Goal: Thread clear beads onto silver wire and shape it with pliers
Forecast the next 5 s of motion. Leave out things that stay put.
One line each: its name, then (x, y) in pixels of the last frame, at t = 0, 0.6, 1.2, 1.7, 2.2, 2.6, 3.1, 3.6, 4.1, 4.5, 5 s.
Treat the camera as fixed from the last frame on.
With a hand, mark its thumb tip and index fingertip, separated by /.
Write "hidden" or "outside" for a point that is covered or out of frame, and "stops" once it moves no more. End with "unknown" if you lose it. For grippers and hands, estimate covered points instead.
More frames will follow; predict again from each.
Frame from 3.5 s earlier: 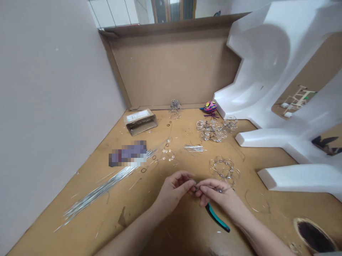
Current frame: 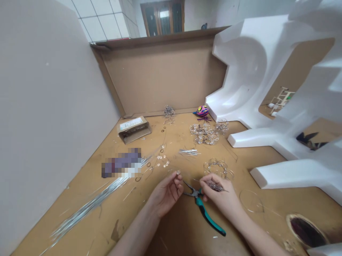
silver wire strung with clear beads: (215, 187) (216, 188) (215, 188) (213, 188) (204, 189) (202, 184) (195, 182) (196, 180) (195, 193) (193, 200) (195, 195)
single clear bead: (178, 173) (180, 175) (180, 175) (192, 186) hidden hidden hidden hidden hidden hidden hidden
left hand: (177, 174)/(178, 173) (178, 174)/(178, 174) (180, 175)/(179, 175) (193, 186)/(191, 185) (193, 188)/(193, 189) (188, 182)/(188, 184) (185, 181)/(186, 183) (178, 175)/(180, 176) (178, 176)/(179, 181) (186, 186)/(189, 193) (185, 181)/(187, 184)
right hand: (201, 182)/(201, 186) (201, 183)/(201, 187) (202, 184)/(202, 188) (196, 183)/(199, 189) (202, 176)/(195, 187) (195, 186)/(197, 182) (202, 179)/(194, 178) (209, 172)/(202, 170) (205, 176)/(199, 176) (201, 184)/(194, 184) (200, 182)/(195, 181)

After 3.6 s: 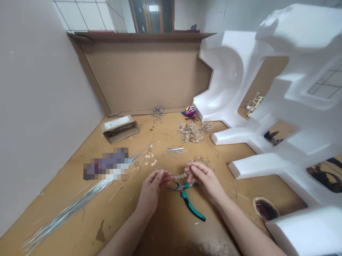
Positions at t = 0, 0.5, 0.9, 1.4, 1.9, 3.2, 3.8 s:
teal-handled needle-nose pliers: (184, 193) (184, 193) (184, 193) (184, 193) (184, 193) (198, 183) (209, 196)
silver wire strung with clear beads: (181, 176) (180, 187) (178, 193) (180, 189) (173, 193) (174, 211) (173, 229)
left hand: (165, 172)/(167, 174) (164, 173)/(165, 177) (172, 182)/(174, 188) (171, 177)/(173, 180) (157, 172)/(159, 174) (165, 181)/(166, 185) (173, 204)/(175, 210)
right hand: (192, 168)/(187, 166) (189, 172)/(184, 172) (185, 179)/(179, 180) (185, 177)/(181, 177) (188, 194)/(185, 181) (212, 194)/(199, 183) (234, 201)/(222, 207)

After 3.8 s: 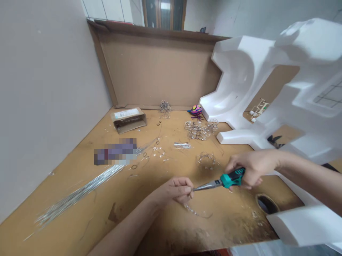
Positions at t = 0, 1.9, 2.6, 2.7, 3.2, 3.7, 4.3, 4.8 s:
teal-handled needle-nose pliers: (225, 181) (200, 177) stops
silver wire strung with clear beads: (190, 209) (186, 188) (189, 180) (190, 180) (191, 180) (191, 179) stops
left hand: (190, 187)/(190, 194) (175, 165)/(176, 169) (181, 166)/(184, 173) (184, 168)/(187, 174) (189, 174)/(191, 181) (189, 176)/(189, 181) (188, 176)/(189, 182) (187, 172)/(188, 178)

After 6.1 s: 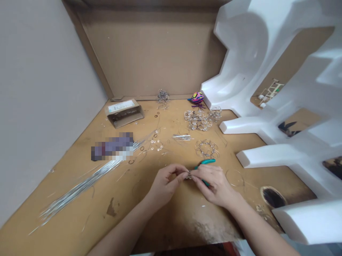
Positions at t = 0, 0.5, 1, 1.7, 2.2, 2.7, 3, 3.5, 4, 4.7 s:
teal-handled needle-nose pliers: (199, 170) (199, 170) (199, 170) (199, 170) (199, 170) (199, 170) (199, 170) (200, 173) (208, 166) (223, 185)
silver wire strung with clear beads: (189, 177) (189, 183) (189, 182) (187, 182) (190, 185) (185, 180) (183, 181) (180, 191) (177, 187) (178, 190)
left hand: (187, 174)/(188, 174) (187, 170)/(185, 176) (185, 169)/(182, 176) (184, 167)/(183, 171) (181, 165)/(183, 173) (181, 167)/(191, 172) (177, 163)/(188, 169) (180, 165)/(186, 181) (181, 168)/(187, 182) (183, 170)/(189, 185)
right hand: (195, 178)/(190, 178) (196, 179)/(192, 182) (196, 180)/(190, 181) (193, 172)/(191, 173) (195, 167)/(190, 166) (192, 169)/(185, 165) (196, 172)/(191, 159) (208, 190)/(199, 164) (219, 181)/(210, 169) (234, 201)/(224, 202)

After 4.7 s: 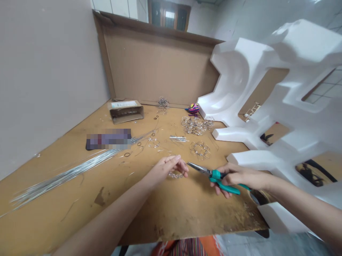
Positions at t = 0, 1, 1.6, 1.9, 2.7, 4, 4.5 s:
teal-handled needle-nose pliers: (215, 176) (220, 171) (218, 174) (218, 175) (219, 177) (219, 170) (191, 170)
right hand: (225, 185)/(216, 188) (227, 181)/(224, 187) (227, 184)/(227, 191) (227, 184)/(219, 189) (228, 186)/(221, 191) (227, 179)/(220, 168) (190, 175)/(189, 166)

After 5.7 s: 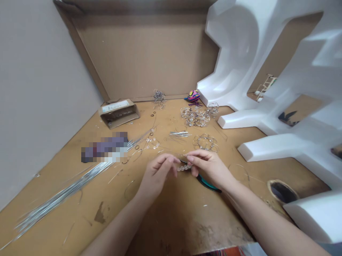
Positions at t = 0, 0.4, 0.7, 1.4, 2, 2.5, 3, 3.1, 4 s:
silver wire strung with clear beads: (183, 168) (182, 171) (183, 170) (182, 159) (181, 161) (180, 162) (176, 169) (174, 171) (174, 179)
left hand: (173, 157)/(178, 163) (179, 161)/(181, 167) (174, 159)/(180, 168) (178, 162)/(177, 168) (176, 164)/(171, 174) (174, 159)/(174, 166) (172, 157)/(172, 161) (170, 156)/(171, 160) (171, 160)/(172, 165)
right hand: (188, 158)/(186, 157) (187, 162)/(182, 162) (190, 162)/(183, 161) (189, 166)/(183, 165) (189, 168)/(183, 165) (188, 164)/(186, 165) (186, 174)/(183, 171) (187, 174)/(183, 171) (203, 187)/(203, 159)

